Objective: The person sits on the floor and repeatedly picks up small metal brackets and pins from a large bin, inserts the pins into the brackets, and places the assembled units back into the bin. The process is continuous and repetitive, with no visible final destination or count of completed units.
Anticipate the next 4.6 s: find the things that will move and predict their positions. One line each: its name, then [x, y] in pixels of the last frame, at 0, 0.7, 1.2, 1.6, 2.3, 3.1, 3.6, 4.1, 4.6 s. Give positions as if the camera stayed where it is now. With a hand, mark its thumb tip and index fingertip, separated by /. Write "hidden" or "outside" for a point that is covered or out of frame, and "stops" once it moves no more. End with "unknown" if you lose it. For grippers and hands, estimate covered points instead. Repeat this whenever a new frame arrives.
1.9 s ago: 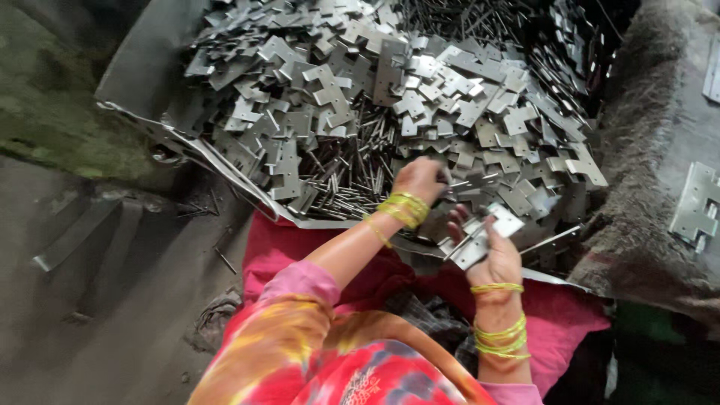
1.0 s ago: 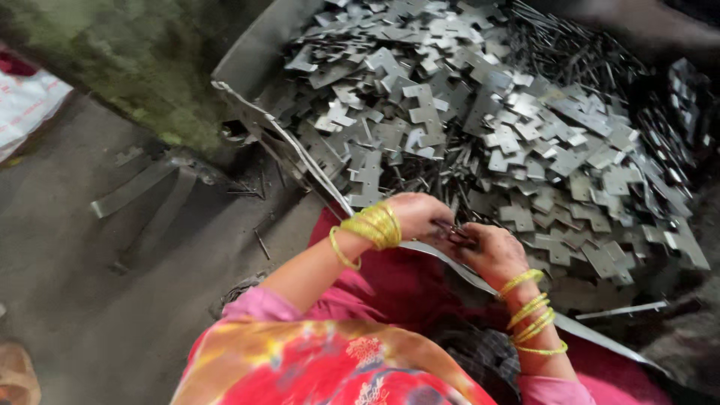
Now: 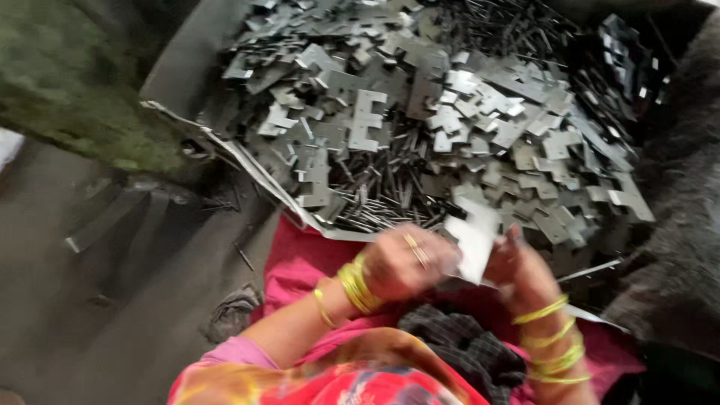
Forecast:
notched steel hinge leaf: [474, 239] [414, 178] [539, 205] [459, 209] [590, 208] [451, 225] [447, 229] outside hidden
thin steel hinge pin: hidden [348, 214] hidden hidden [558, 199] [435, 210] hidden hidden hidden
notched steel hinge leaf: hidden hidden hidden [392, 186] [412, 181] [426, 224] [443, 224] outside hidden
notched steel hinge leaf: [367, 119] [367, 119] [367, 119] [367, 119] [367, 119] [367, 119] [367, 119] [395, 138] [435, 179]
left hand: [445, 266]/[453, 262] [355, 229]/[359, 217] [446, 194]/[444, 189] [385, 208]/[381, 198] [397, 200]/[399, 192] [427, 234]/[422, 215] [395, 171]/[398, 173] [370, 154]/[373, 141] [331, 221]/[328, 212]
right hand: [516, 222]/[474, 232] [422, 181]/[426, 180] [513, 197]/[512, 195] [455, 214]/[460, 212] [575, 194]/[570, 191] [452, 207]/[442, 196] [478, 233]/[478, 227] [685, 220]/[701, 220] [434, 155]/[429, 157]

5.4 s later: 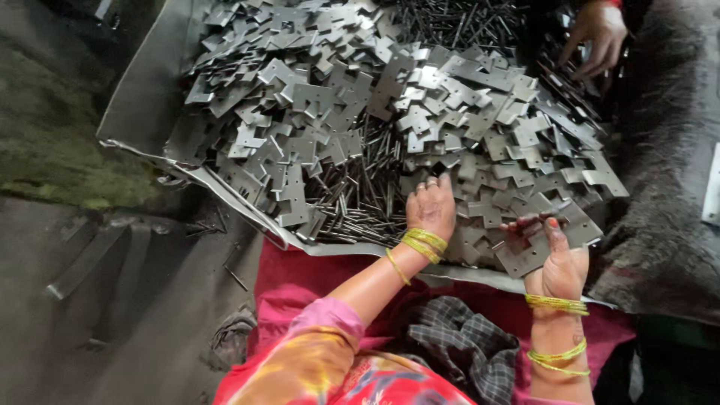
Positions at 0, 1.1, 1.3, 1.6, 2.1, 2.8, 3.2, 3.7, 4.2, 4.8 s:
notched steel hinge leaf: [549, 239] [443, 225] [441, 210] [382, 211] [528, 237] hidden hidden hidden hidden hidden
notched steel hinge leaf: hidden [430, 223] [433, 208] [379, 209] [523, 233] hidden hidden hidden hidden hidden
notched steel hinge leaf: hidden hidden hidden hidden hidden [486, 231] [448, 213] [519, 214] [617, 215] [443, 224]
notched steel hinge leaf: hidden hidden hidden hidden hidden [365, 191] [384, 191] stops
thin steel hinge pin: hidden hidden hidden hidden hidden hidden [462, 186] [512, 187] [575, 187] [427, 227]
left hand: [441, 192]/[439, 180] [441, 191]/[445, 179] [428, 192]/[421, 170] [371, 232]/[374, 223] [339, 141]/[348, 125] [337, 163]/[328, 166] [378, 229]/[372, 225] [373, 195]/[372, 184] [434, 233]/[435, 224] [380, 205]/[393, 192]
right hand: [547, 215]/[543, 209] [464, 190]/[429, 186] [445, 191]/[435, 184] [396, 207]/[415, 177] [540, 249]/[545, 239] [503, 218]/[496, 214] [465, 189]/[449, 172] [434, 193]/[433, 192] [629, 197]/[614, 194] [446, 203]/[435, 195]

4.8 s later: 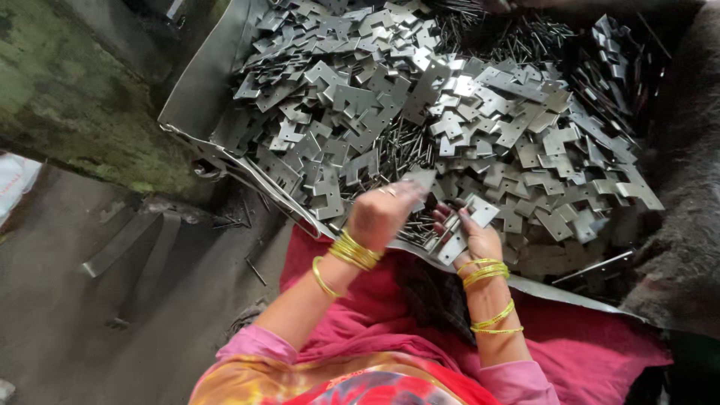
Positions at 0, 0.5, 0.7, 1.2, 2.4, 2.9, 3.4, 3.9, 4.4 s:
notched steel hinge leaf: [466, 230] [467, 228] [455, 222] [463, 229] outside hidden hidden hidden hidden
thin steel hinge pin: [449, 231] [447, 218] [440, 210] [454, 212] hidden hidden hidden hidden hidden
notched steel hinge leaf: [416, 185] [440, 231] [442, 228] [452, 229] outside hidden hidden hidden hidden
notched steel hinge leaf: hidden hidden hidden hidden [354, 185] [476, 263] [484, 184] [428, 217] [552, 265]
left hand: [409, 201]/[422, 189] [443, 237]/[435, 217] [437, 235]/[422, 212] [443, 231]/[433, 223] [344, 175]/[341, 164] [464, 229]/[467, 219] [397, 198]/[393, 186] [388, 194]/[379, 190] [462, 234]/[449, 219]
right hand: [469, 208]/[459, 201] [467, 210]/[455, 202] [469, 204]/[446, 195] [477, 213]/[461, 202] outside [511, 262]/[515, 227] [477, 185]/[475, 176] [449, 207]/[448, 203] [561, 243]/[551, 233]

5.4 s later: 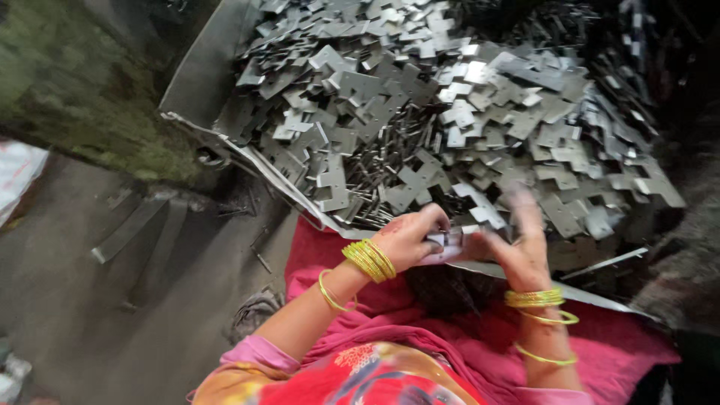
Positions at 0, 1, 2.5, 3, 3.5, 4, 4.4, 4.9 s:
notched steel hinge leaf: hidden [477, 224] [592, 243] [554, 247] [512, 238] [470, 223] [590, 224] hidden
thin steel hinge pin: hidden hidden [551, 232] [537, 249] hidden hidden hidden hidden
notched steel hinge leaf: hidden hidden hidden hidden [504, 231] [463, 220] [586, 218] hidden
notched steel hinge leaf: hidden [408, 178] [408, 178] [408, 178] [408, 178] [408, 178] [408, 157] [448, 179]
left hand: [441, 248]/[442, 225] [448, 262]/[443, 227] [459, 196]/[468, 193] [479, 224]/[489, 214] [509, 200]/[516, 190] [452, 243]/[451, 241] [422, 194]/[419, 189] [417, 201]/[421, 173]
right hand: [479, 231]/[497, 200] [469, 209]/[463, 192] [601, 222]/[581, 219] [560, 236]/[553, 221] [527, 225]/[509, 212] [479, 216]/[499, 194] [609, 241]/[623, 232] [545, 213]/[532, 213]

